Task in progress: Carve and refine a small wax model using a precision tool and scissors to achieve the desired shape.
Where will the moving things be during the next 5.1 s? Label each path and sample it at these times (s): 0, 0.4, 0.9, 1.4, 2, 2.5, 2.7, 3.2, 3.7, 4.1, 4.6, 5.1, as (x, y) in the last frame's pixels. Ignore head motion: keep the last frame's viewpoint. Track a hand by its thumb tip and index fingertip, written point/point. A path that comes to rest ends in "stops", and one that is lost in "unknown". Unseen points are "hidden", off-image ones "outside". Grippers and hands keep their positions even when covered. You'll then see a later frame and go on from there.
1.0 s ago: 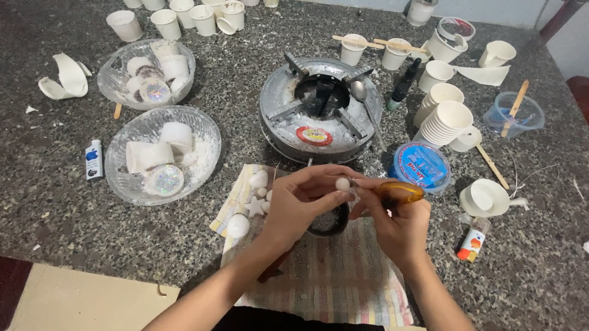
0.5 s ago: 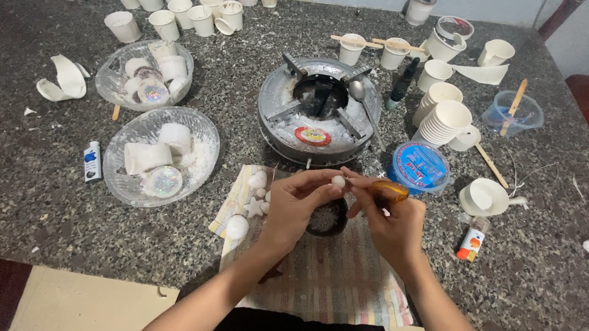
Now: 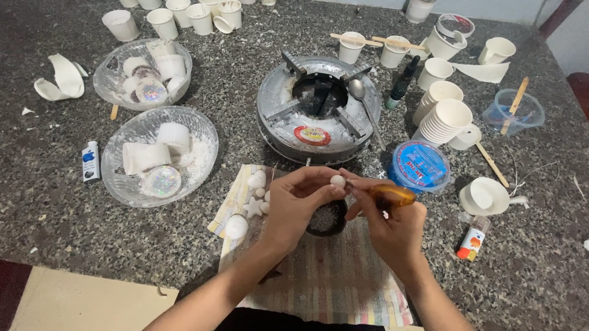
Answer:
orange-handled scissors: (383, 194) (387, 197) (383, 208) (377, 183) (389, 180) (388, 179) (388, 178) (384, 180) (381, 192) (376, 199) (380, 203) (374, 203)
small white wax ball: (338, 182) (336, 188) (334, 183) (328, 190) (302, 206) (253, 222) (254, 238) (254, 238) hidden hidden hidden hidden
small white wax ball: hidden hidden hidden hidden hidden hidden (273, 190) (275, 194) (318, 190) (330, 191) (338, 197) (338, 196)
left hand: (348, 188)/(340, 169) (349, 195)/(341, 174) (344, 191)/(337, 182) (333, 198)/(332, 178) (306, 200)/(314, 187) (270, 225)/(275, 216) (261, 205)/(258, 193) (267, 212)/(267, 206) (324, 201)/(327, 182) (331, 199)/(332, 181) (343, 202)/(341, 185) (339, 200)/(337, 185)
right hand: (352, 189)/(349, 184) (355, 195)/(351, 186) (354, 200)/(351, 197) (356, 189)/(352, 185) (360, 185)/(358, 175) (360, 182)/(361, 175) (360, 183)/(362, 174) (356, 185)/(357, 180) (349, 196)/(349, 187) (346, 200)/(345, 192) (344, 200)/(344, 200) (343, 199)/(342, 193)

